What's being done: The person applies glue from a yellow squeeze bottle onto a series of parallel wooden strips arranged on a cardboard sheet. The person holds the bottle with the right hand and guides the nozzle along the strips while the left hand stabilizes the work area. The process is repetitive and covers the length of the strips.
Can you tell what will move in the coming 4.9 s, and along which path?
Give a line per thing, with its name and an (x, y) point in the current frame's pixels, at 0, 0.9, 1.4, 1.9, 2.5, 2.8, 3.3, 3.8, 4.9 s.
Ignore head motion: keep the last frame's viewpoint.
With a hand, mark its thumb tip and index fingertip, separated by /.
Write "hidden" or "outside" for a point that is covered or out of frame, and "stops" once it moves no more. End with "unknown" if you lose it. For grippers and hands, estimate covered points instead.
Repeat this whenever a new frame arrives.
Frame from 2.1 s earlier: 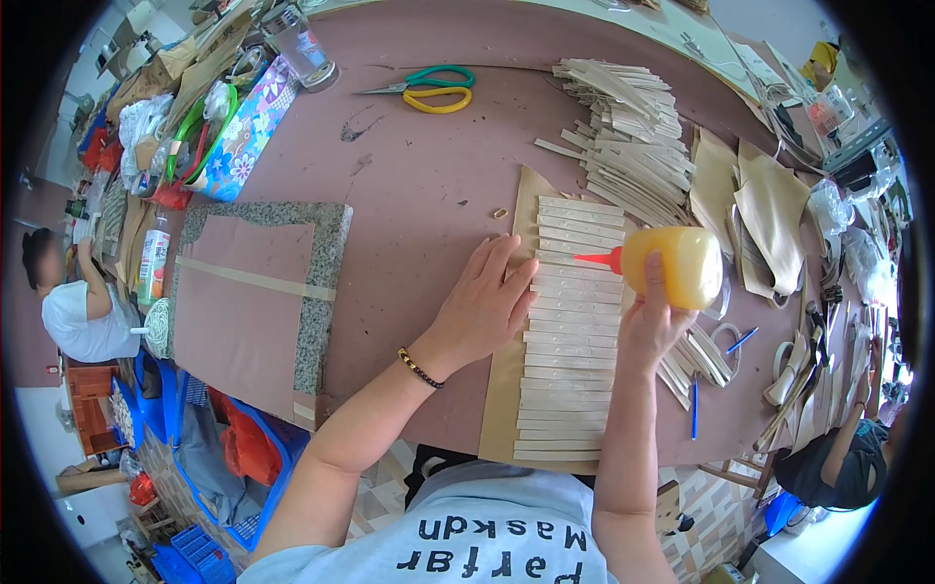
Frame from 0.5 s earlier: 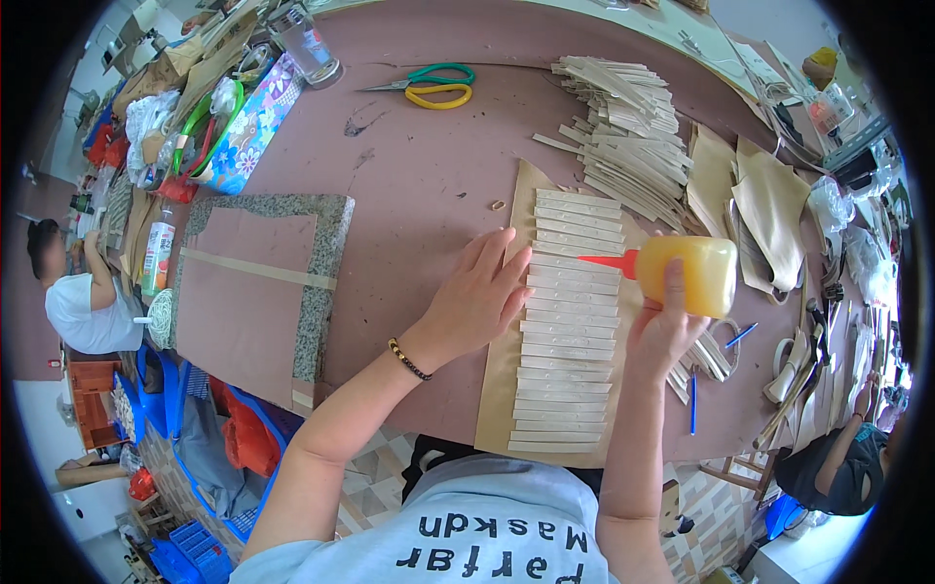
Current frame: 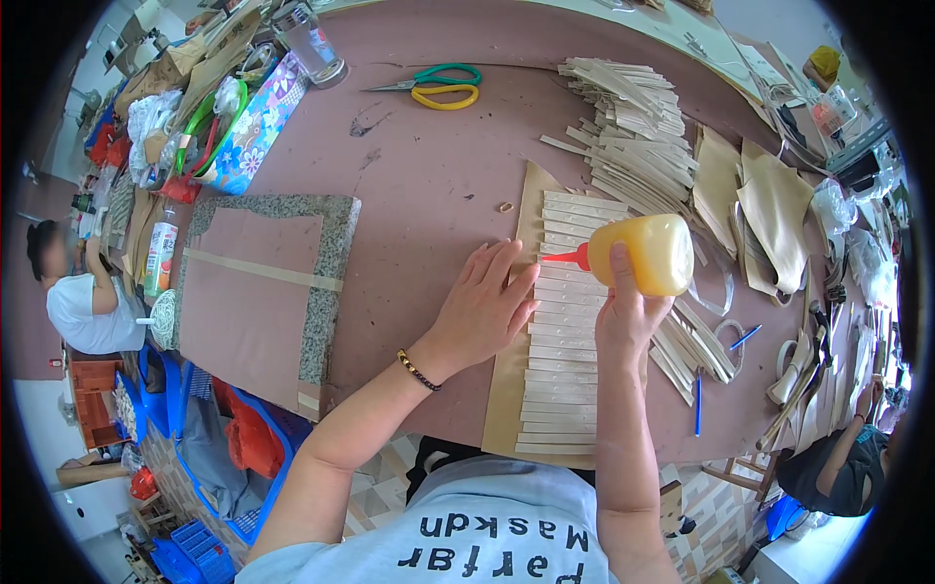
yellow glue squeeze bottle with red nozzle: (638, 255) (681, 275) (706, 285) (648, 261) (716, 294) (685, 277) (722, 297) (652, 273) (699, 297)
right hand: (618, 247)/(637, 233) (665, 264)/(680, 253) (695, 274)/(710, 265) (631, 253)/(647, 242) (708, 281)/(717, 272) (680, 268)/(690, 257) (717, 284)/(722, 269) (631, 265)/(653, 246) (686, 286)/(701, 273)

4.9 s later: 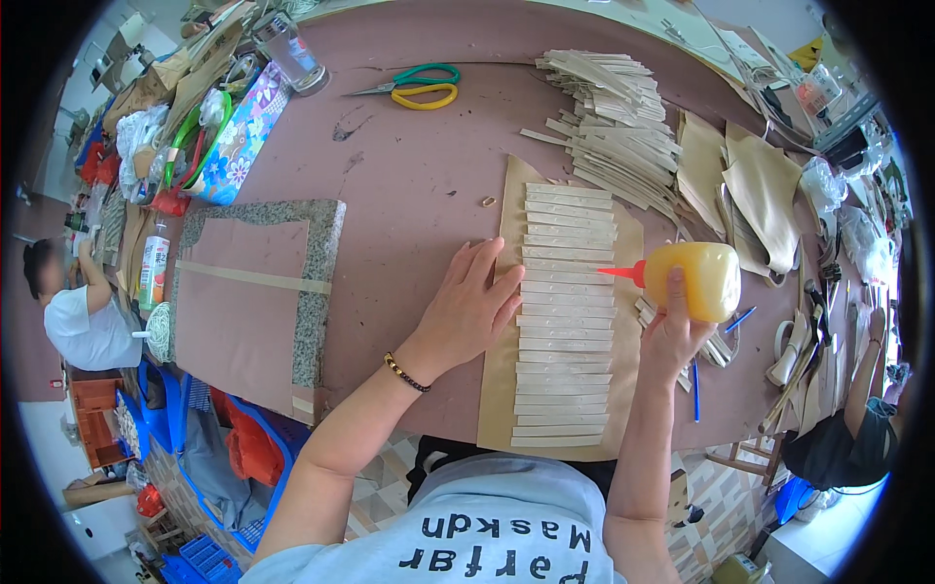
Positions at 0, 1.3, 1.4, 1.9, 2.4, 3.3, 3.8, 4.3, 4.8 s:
yellow glue squeeze bottle with red nozzle: (690, 280) (698, 284) (694, 284) (710, 293) (630, 266) (686, 290) (665, 280) (675, 284) (711, 298)
right hand: (675, 271)/(690, 257) (689, 273)/(701, 261) (685, 275)/(698, 262) (706, 282)/(712, 263) (607, 263)/(630, 240) (669, 281)/(686, 262) (647, 271)/(663, 256) (655, 275)/(670, 260) (701, 286)/(712, 271)

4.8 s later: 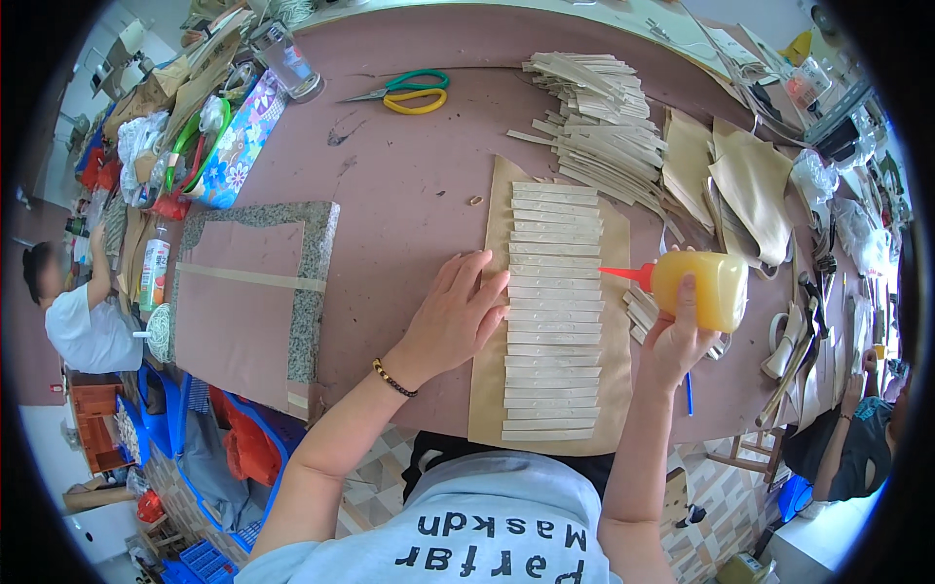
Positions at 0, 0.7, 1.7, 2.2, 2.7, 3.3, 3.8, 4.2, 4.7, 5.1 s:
yellow glue squeeze bottle with red nozzle: (698, 289) (623, 275) (633, 280) (684, 296) (625, 280) (683, 293) (690, 311) (672, 305) (612, 286) (610, 288)
left hand: (500, 311)/(505, 273) (503, 325)/(508, 290) (504, 324)/(508, 290) (502, 323)/(507, 288) (501, 323)/(508, 289) (501, 323)/(508, 288) (501, 337)/(506, 299) stops
right hand: (688, 277)/(699, 262) (598, 272)/(623, 248) (605, 278)/(632, 254) (667, 286)/(690, 268) (600, 275)/(625, 254) (669, 284)/(685, 268) (678, 301)/(695, 282) (655, 295)/(674, 277) (584, 286)/(610, 261) (580, 286)/(605, 261)

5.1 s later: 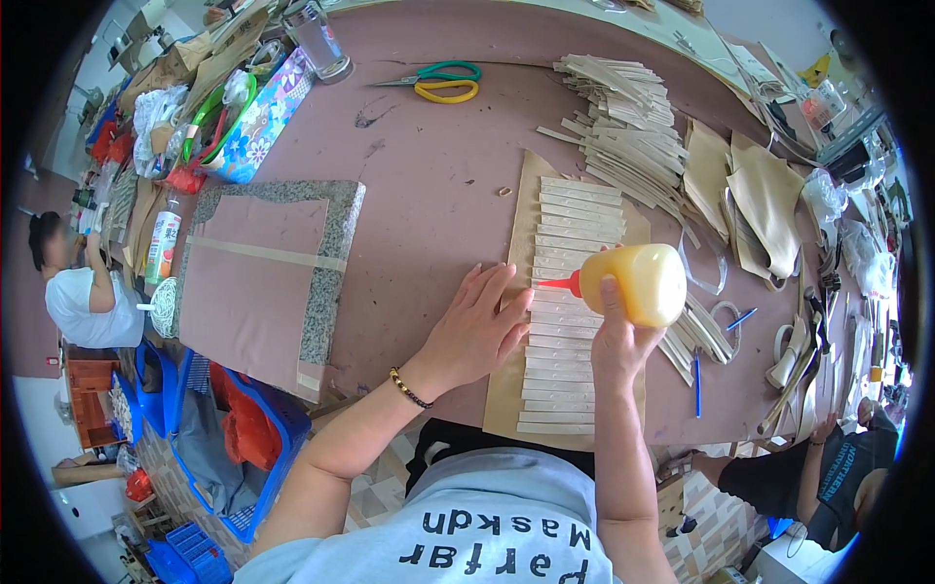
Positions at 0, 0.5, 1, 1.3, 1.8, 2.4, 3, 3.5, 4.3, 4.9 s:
yellow glue squeeze bottle with red nozzle: (631, 285) (627, 283) (674, 302) (696, 308) (660, 291) (653, 287) (710, 323) (691, 313) (630, 291) (656, 303)
right hand: (603, 280)/(628, 259) (603, 279)/(626, 263) (652, 293)/(675, 273) (680, 297)/(698, 280) (639, 284)/(659, 266) (632, 283)/(650, 265) (698, 310)/(718, 293) (676, 305)/(696, 286) (607, 289)/(631, 268) (632, 297)/(658, 273)

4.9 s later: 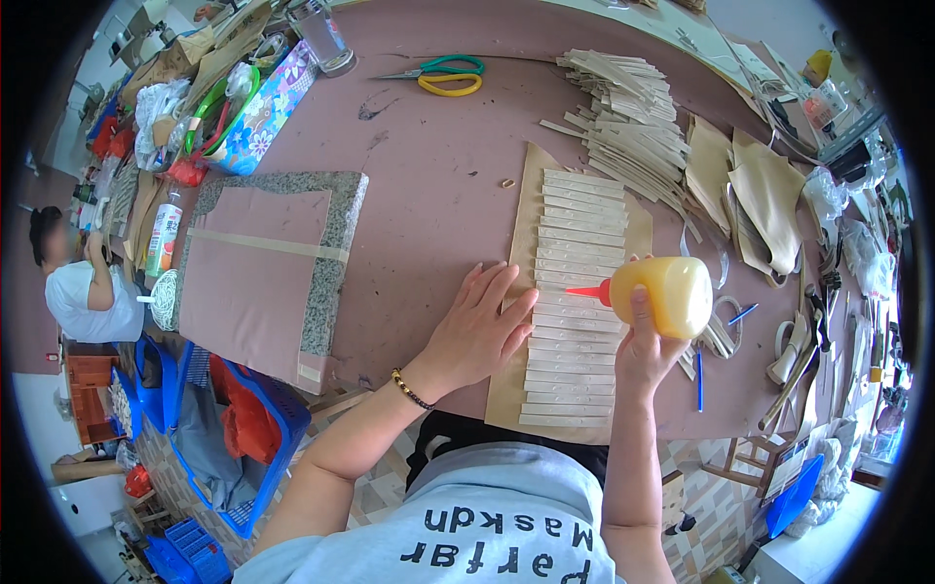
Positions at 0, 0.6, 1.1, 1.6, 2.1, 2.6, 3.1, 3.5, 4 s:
yellow glue squeeze bottle with red nozzle: (659, 295) (690, 307) (680, 300) (692, 307) (635, 285) (712, 323) (700, 323) (673, 309) (632, 295)
right hand: (634, 289)/(660, 265) (672, 298)/(694, 278) (660, 291)/(681, 274) (675, 296)/(694, 278) (613, 283)/(639, 263) (701, 313)/(714, 294) (689, 315)/(705, 299) (653, 302)/(675, 282) (607, 291)/(628, 273)

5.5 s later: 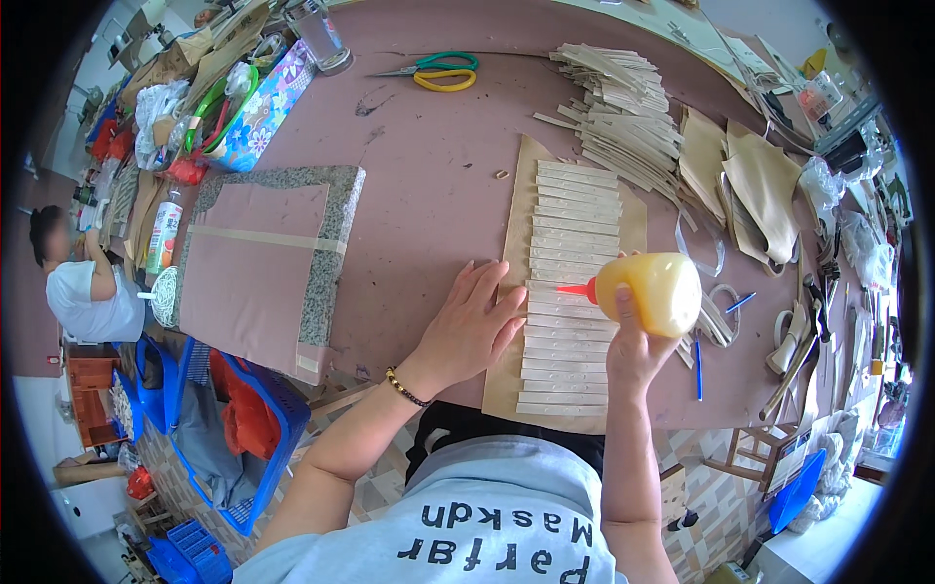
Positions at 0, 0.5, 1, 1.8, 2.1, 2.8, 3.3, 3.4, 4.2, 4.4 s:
yellow glue squeeze bottle with red nozzle: (646, 293) (668, 297) (701, 310) (632, 295) (628, 294) (670, 308) (698, 316) (693, 314) (664, 308) (687, 314)
right hand: (623, 289)/(652, 265) (646, 290)/(673, 268) (686, 301)/(703, 284) (605, 291)/(637, 262) (601, 292)/(633, 261) (648, 301)/(675, 278) (681, 308)/(699, 291) (675, 305)/(694, 288) (643, 301)/(664, 282) (671, 308)/(691, 290)

